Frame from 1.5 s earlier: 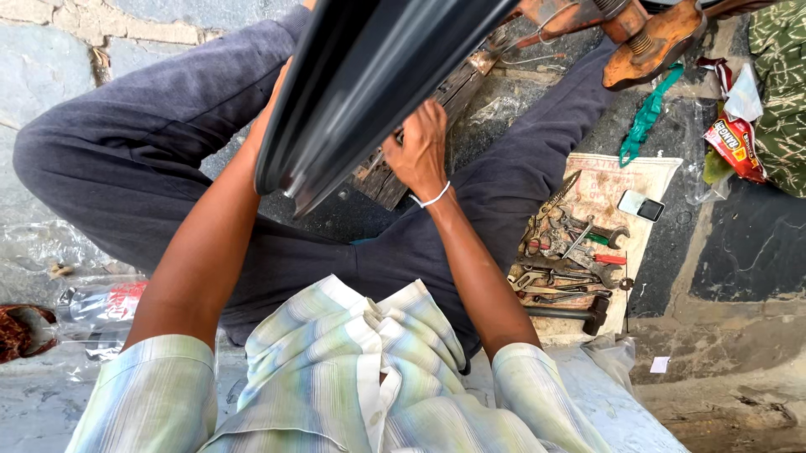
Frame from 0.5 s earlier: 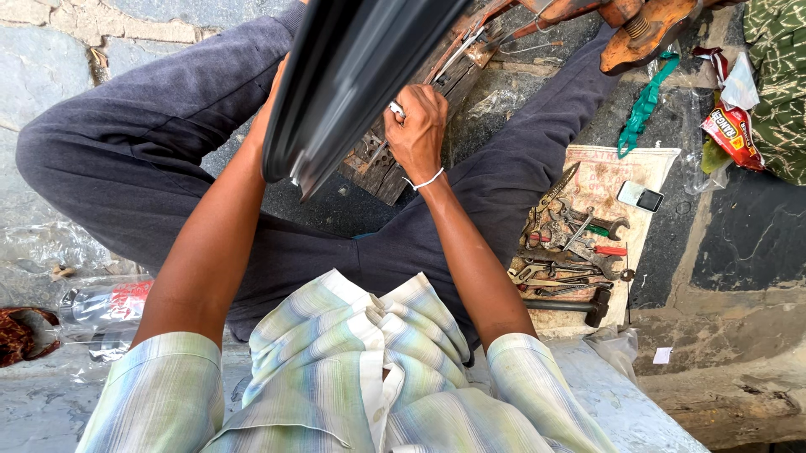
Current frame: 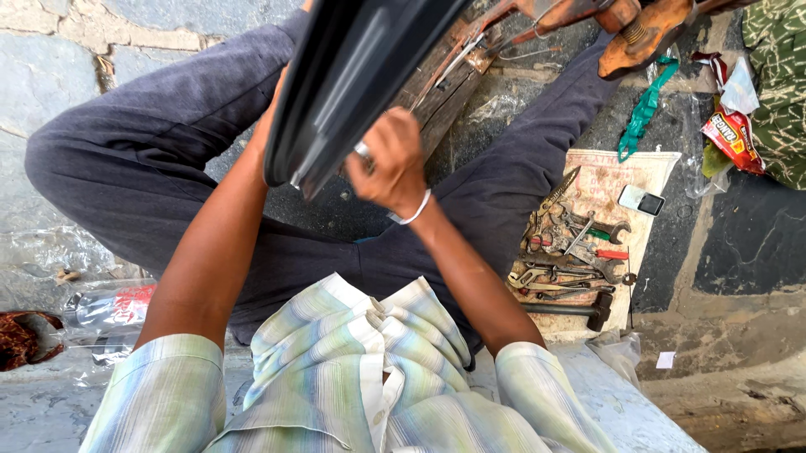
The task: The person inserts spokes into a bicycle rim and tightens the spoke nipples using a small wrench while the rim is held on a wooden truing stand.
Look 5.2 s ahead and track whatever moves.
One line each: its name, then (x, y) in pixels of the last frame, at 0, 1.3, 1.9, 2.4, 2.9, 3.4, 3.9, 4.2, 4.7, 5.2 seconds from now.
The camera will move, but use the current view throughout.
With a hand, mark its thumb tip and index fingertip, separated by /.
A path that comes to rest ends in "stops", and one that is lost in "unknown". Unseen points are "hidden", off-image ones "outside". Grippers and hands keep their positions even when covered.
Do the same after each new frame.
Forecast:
black spoked bicycle rim: (353, 78) (326, 73) (332, 78) (347, 66) (402, 40) (546, 17) (590, 5) (533, 13) outside (644, 0)
round silver spoke wrench: (363, 152) (317, 228) (342, 171) (356, 167) (393, 150) (505, 162) (524, 119) (497, 122) hidden hidden
left hand: (331, 68)/(334, 69) (325, 70)/(325, 69) (323, 71)/(322, 68) (326, 65)/(328, 64) (307, 181)/(315, 157) (420, 184)/(397, 126) (474, 135)/(458, 103) (442, 127)/(424, 62) (458, 155)/(442, 83) (487, 168)/(458, 123)
right hand: (354, 139)/(366, 142) (277, 202)/(328, 223) (328, 158)/(348, 168) (338, 184)/(353, 169) (393, 172)/(405, 133) (456, 184)/(514, 113) (466, 147)/(523, 92) (456, 98)/(526, 96) (484, 194)/(502, 104) (471, 210)/(501, 69)

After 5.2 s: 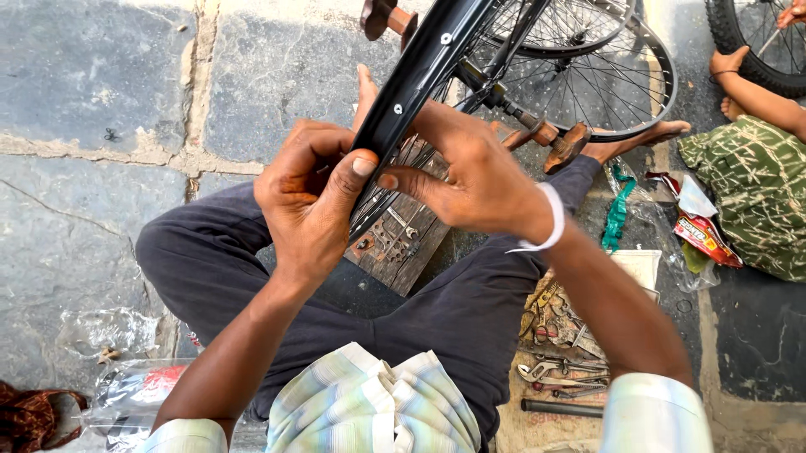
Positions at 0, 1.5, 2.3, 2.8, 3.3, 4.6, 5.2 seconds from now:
black spoked bicycle rim: (413, 88) (402, 98) (398, 97) (397, 91) (411, 95) stops
round silver spoke wrench: hidden (410, 133) (416, 123) (450, 70) hidden hidden hidden
left hand: (368, 154)/(363, 146) (394, 178)/(365, 117) (390, 177)/(364, 112) (380, 149)/(346, 72) (368, 84)/(365, 99) (368, 85)/(379, 97) (368, 97)/(389, 55)
right hand: (372, 185)/(360, 109) (408, 164)/(403, 101) (369, 117)/(395, 90) (441, 96)/(463, 66) (398, 112)/(452, 63) (444, 82)/(414, 36) (397, 124)/(435, 77)

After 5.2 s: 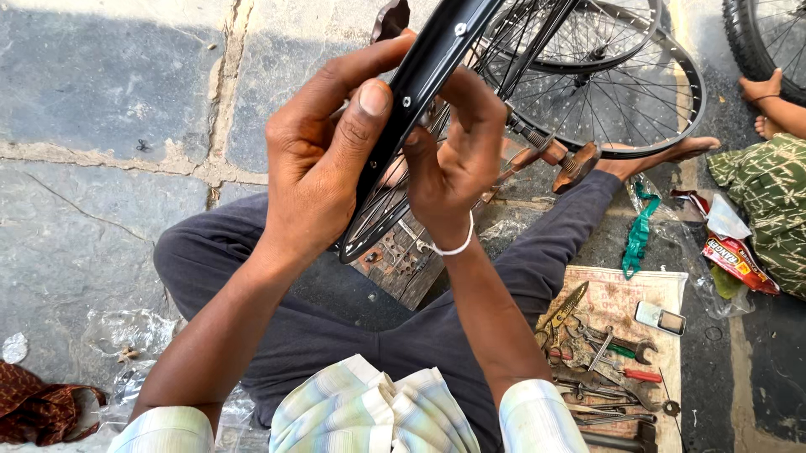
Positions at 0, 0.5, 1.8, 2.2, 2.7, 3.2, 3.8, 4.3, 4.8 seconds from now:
black spoked bicycle rim: (413, 101) (403, 138) (389, 211) (396, 206) (388, 197) (396, 165) (373, 206) (399, 188) (449, 74)
round silver spoke wrench: hidden (476, 83) hidden hidden hidden hidden hidden (384, 254) hidden
left hand: (374, 102)/(396, 66) (407, 65)/(408, 89) (337, 290)/(324, 277) (362, 281)/(359, 290) (368, 266)/(366, 272) (400, 203)/(372, 140) (383, 262)/(373, 243) (372, 280)/(350, 236) (395, 209)/(369, 144)
right hand: (405, 132)/(442, 88) (466, 101)/(473, 87) (406, 241)/(428, 266) (406, 243)/(427, 266) (406, 241)/(427, 266) (420, 243)/(432, 257) (408, 237)/(430, 263) (381, 265)/(386, 242) (391, 177)/(391, 138)

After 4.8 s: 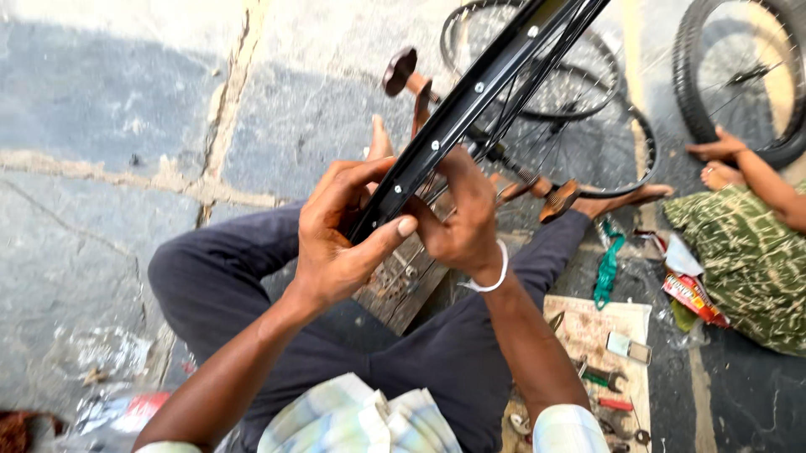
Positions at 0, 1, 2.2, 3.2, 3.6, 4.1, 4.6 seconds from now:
black spoked bicycle rim: (469, 107) (485, 105) (465, 129) (412, 215) (406, 215) (398, 199) (403, 199)
round silver spoke wrench: hidden hidden hidden (436, 280) (355, 282) (341, 288) (344, 289)
left hand: (410, 223)/(390, 162) (428, 203)/(400, 146) (456, 186)/(426, 100) (356, 235)/(352, 241) (359, 232)/(352, 239) (369, 233)/(360, 239) (371, 232)/(359, 240)
right hand: (406, 194)/(411, 159) (391, 178)/(440, 160) (465, 162)/(468, 141) (433, 282)/(434, 286) (344, 287)/(358, 286) (324, 282)/(342, 285) (327, 278)/(345, 286)

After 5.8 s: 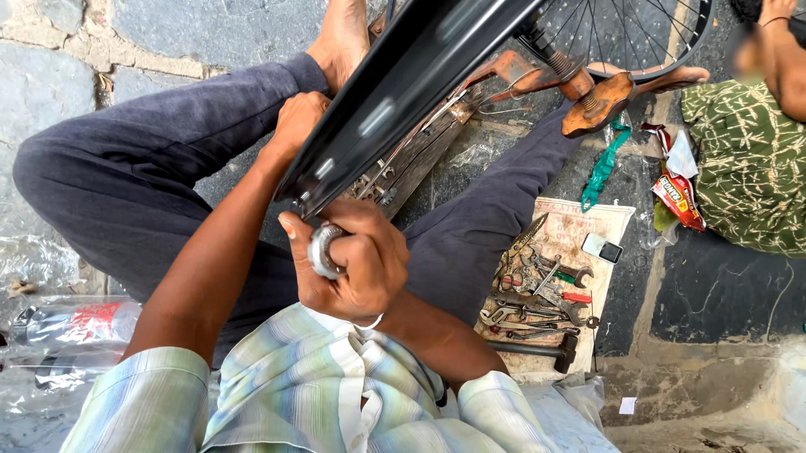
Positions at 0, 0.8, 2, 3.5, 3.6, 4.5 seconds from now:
black spoked bicycle rim: (403, 91) (373, 92) outside outside outside outside
round silver spoke wrench: (325, 250) (333, 202) hidden hidden hidden hidden
left hand: (339, 108)/(326, 119) (331, 103)/(326, 103) (457, 169)/(426, 81) (537, 154)/(495, 42) (539, 170)/(508, 38) (535, 163)/outside
right hand: (283, 224)/(331, 254) (319, 190)/(337, 200) (449, 187)/(387, 11) (495, 103)/outside (503, 92)/outside (520, 104)/outside

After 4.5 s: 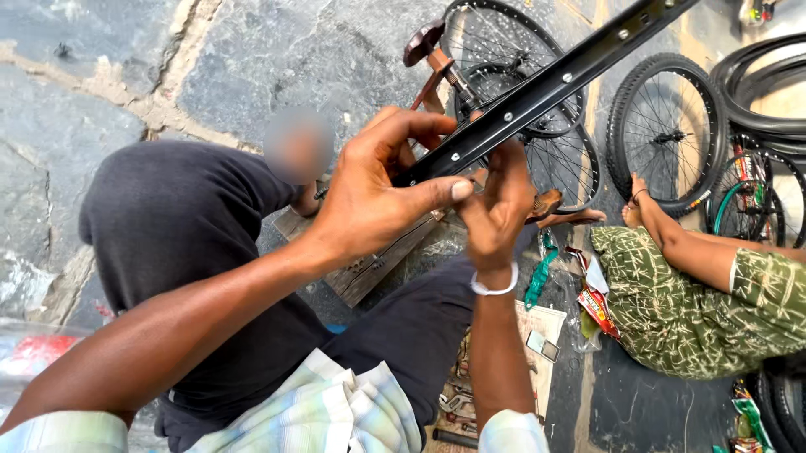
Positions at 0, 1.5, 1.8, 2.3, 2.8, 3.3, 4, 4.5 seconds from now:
black spoked bicycle rim: (529, 101) (513, 146) (497, 148) (497, 151) (532, 123) (548, 126) (488, 158) (345, 181)
round silver spoke wrench: hidden hidden (490, 167) hidden hidden hidden (543, 137) (378, 285)
left hand: (468, 189)/(451, 122) (475, 214)/(470, 132) (469, 206)/(460, 154) (465, 213)/(455, 175) (482, 207)/(479, 141) (478, 214)/(461, 156) (532, 147)/(522, 123) (284, 136)/(314, 166)
right hand: (458, 181)/(487, 129) (452, 204)/(458, 179) (475, 188)/(496, 170) (439, 187)/(459, 161) (477, 176)/(502, 150) (455, 175)/(490, 158) (542, 158)/(534, 154) (378, 283)/(371, 288)

